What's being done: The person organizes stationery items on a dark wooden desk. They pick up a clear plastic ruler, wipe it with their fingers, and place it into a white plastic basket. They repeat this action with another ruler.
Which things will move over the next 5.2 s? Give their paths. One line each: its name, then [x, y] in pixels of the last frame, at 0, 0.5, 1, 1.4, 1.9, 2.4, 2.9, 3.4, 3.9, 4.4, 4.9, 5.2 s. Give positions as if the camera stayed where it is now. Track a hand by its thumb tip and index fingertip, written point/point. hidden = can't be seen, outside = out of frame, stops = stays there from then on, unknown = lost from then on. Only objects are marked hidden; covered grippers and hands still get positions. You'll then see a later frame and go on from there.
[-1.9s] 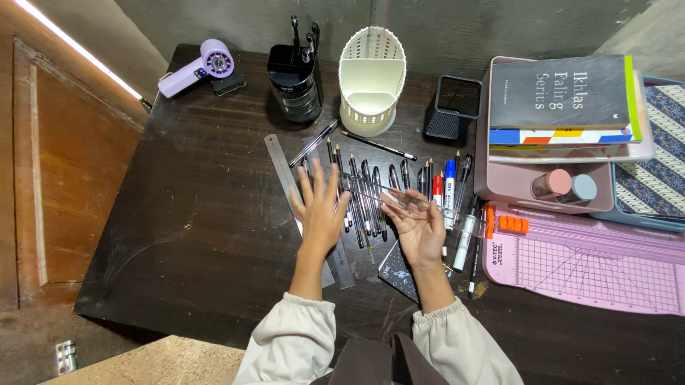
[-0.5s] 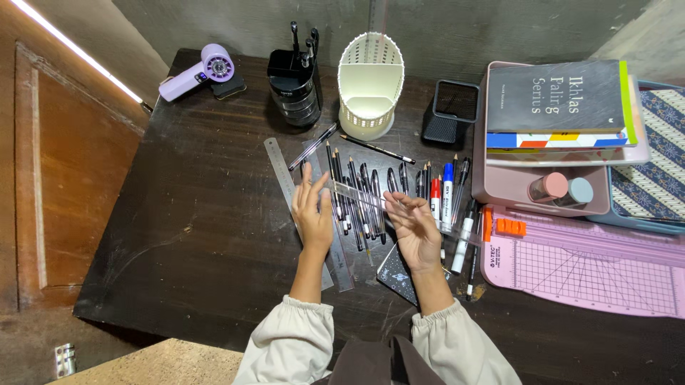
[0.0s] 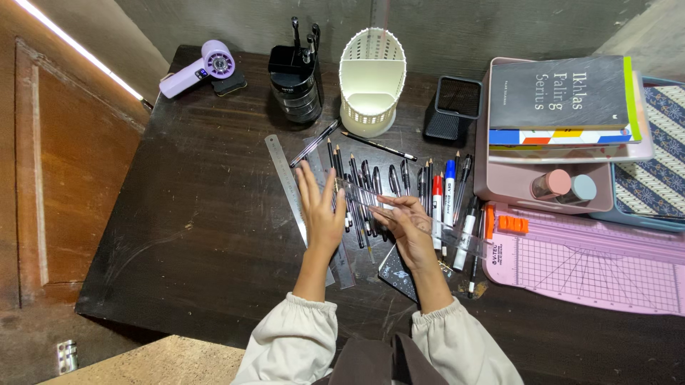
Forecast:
clear plastic ruler: [415, 218] [403, 205] [415, 212] [416, 215] [422, 199] [396, 202] [341, 196] [397, 240] [433, 158] [514, 77] outside [443, 6]
left hand: [342, 190]/[334, 169] [387, 221]/[392, 194] [359, 196]/[346, 168] [390, 215]/[393, 190] [345, 195]/[341, 184] [338, 196]/[326, 187] [260, 186]/[243, 184] [348, 198]/[333, 172] [375, 215]/[377, 199] [366, 148]/[368, 130] [374, 102]/[359, 61] [374, 100]/[360, 58]
right hand: [394, 209]/[395, 202] [413, 203]/[403, 193] [391, 215]/[397, 195] [393, 214]/[399, 194] [401, 208]/[402, 192] [411, 205]/[402, 200] [412, 203]/[412, 200] [365, 229]/[363, 228] [397, 212]/[392, 209] [446, 130]/[448, 122] [451, 11]/[449, 6] [414, 34]/[411, 29]

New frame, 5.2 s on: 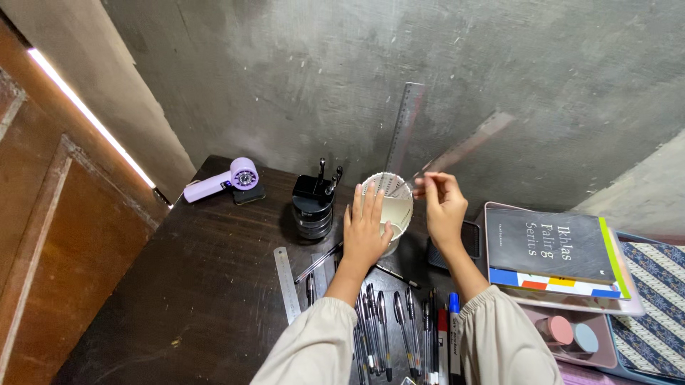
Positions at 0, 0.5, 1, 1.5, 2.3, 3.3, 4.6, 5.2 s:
clear plastic ruler: [449, 158] [445, 168] [431, 182] stops
clear plastic ruler: [321, 280] [321, 280] [321, 280] [321, 280] [321, 280] [330, 332] [341, 356] [404, 340]
left hand: [388, 223]/[380, 190] [388, 220]/[379, 186] [391, 218]/[379, 181] [321, 273]/[301, 241] [318, 315]/[303, 288] [308, 295]/[302, 280] [301, 285]/[309, 284] [362, 317]/[373, 307]
right hand: [428, 180]/[425, 175] [407, 203]/[427, 183] [367, 347]/[379, 318] outside/[311, 368] outside/[327, 359] outside/[340, 357] [339, 384]/[347, 362] [390, 355]/[399, 344]

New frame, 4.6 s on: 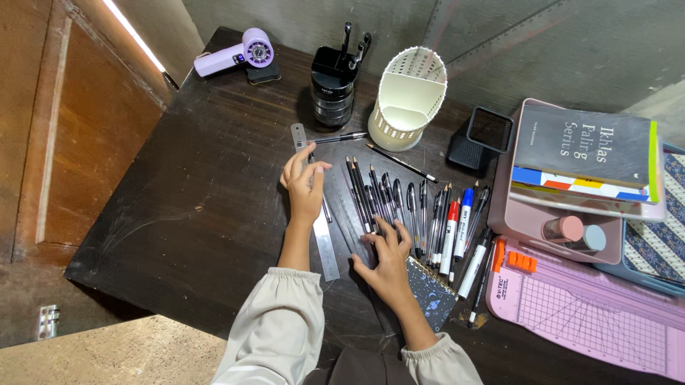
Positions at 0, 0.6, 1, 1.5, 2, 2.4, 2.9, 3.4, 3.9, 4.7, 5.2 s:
clear plastic ruler: [356, 240] [420, 231] [447, 241] [432, 233] [416, 216] [410, 215] [406, 219] [409, 219] [410, 208] [406, 207] [402, 204]
left hand: [322, 170]/[330, 170] [383, 203]/[395, 193] [401, 261]/[414, 213] [389, 235]/[419, 221] [356, 195]/[380, 196] [348, 190]/[372, 191] [399, 215]/[408, 211] outside [391, 298]/[379, 305] [383, 196]/[398, 195] [376, 192]/[390, 192]
right hand: [355, 260]/[364, 243] [405, 240]/[414, 232] [438, 241]/[436, 235] [438, 242]/[437, 236] [463, 235]/[457, 227] [455, 237]/[453, 228] [449, 235]/[447, 229] [455, 233]/[450, 227] [458, 234]/[456, 224] [461, 241]/[497, 233] [398, 237]/[426, 216]

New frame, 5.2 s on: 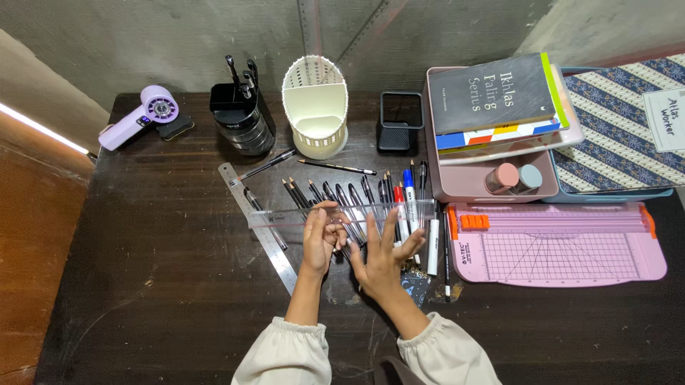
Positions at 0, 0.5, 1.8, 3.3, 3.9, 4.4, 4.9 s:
clear plastic ruler: [342, 214] [345, 216] [345, 207] [342, 214] [345, 213] [361, 215] [356, 216]
left hand: [320, 210]/[335, 204] [340, 213]/[352, 208] [326, 210]/[339, 201] [335, 214]/[347, 204] [334, 214]/[348, 205] [337, 217]/[352, 209] [344, 222]/[345, 217]
right hand: [355, 244]/[370, 216] [350, 245]/[367, 212] [388, 222]/[413, 193] [404, 218]/[429, 190] [388, 222]/[413, 193] [341, 255]/[357, 219] [375, 248]/[417, 220]

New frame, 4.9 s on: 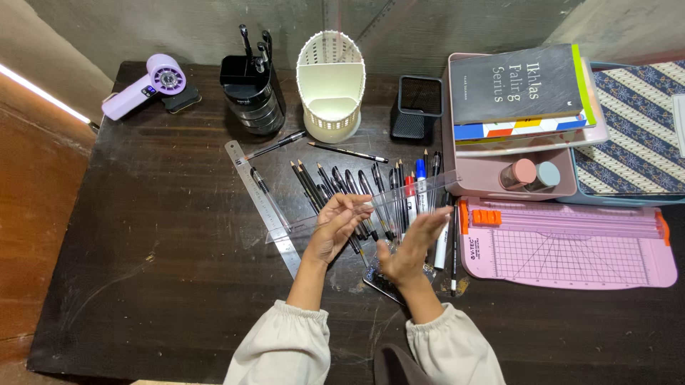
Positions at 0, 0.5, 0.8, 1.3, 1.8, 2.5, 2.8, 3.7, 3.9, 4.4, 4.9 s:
clear plastic ruler: [364, 206] [349, 207] [351, 206] [348, 204] [345, 203] [350, 202] [356, 204] [347, 208] [345, 203] [350, 200] [348, 198]
left hand: [351, 212]/[352, 207] [352, 210]/[349, 198] [351, 206]/[351, 195] [347, 203]/[347, 194] [341, 200]/[341, 193] [339, 198]/[344, 192] [344, 201]/[347, 195] [330, 201]/[340, 191] [333, 204]/[343, 183] [337, 196]/[344, 188] [335, 196]/[343, 186]
right hand: [381, 241]/[428, 215] [410, 215]/[438, 184] [344, 250]/[363, 208] [397, 218]/[430, 186] [398, 215]/[427, 183] [399, 214]/[428, 185] [354, 237]/[376, 200] [351, 242]/[368, 208] [370, 226]/[391, 194] [353, 239]/[364, 207] [397, 215]/[424, 188]

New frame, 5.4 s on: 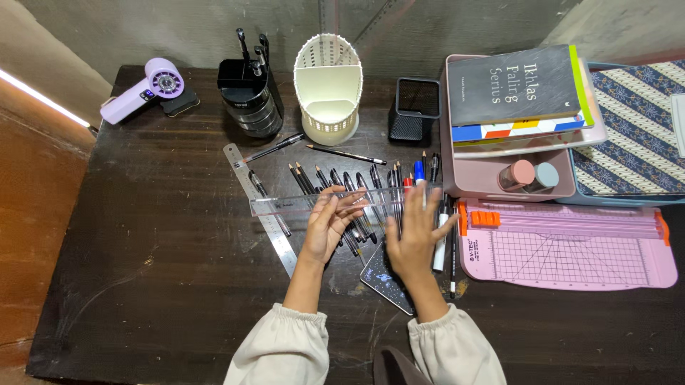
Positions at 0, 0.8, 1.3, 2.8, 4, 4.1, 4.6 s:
clear plastic ruler: [347, 200] [350, 200] [354, 202] [352, 201] [355, 202] [357, 203] [371, 220]
left hand: [335, 197]/[342, 188] [338, 198]/[346, 189] [340, 199]/[351, 192] [339, 199]/[346, 190] [328, 199]/[345, 191] [331, 199]/[348, 193] [331, 202]/[361, 203]
right hand: [390, 216]/[414, 187] [398, 215]/[430, 188] [366, 229]/[378, 198] [357, 234]/[371, 200] [427, 222]/[470, 204] [418, 219]/[462, 201] [401, 219]/[390, 214]

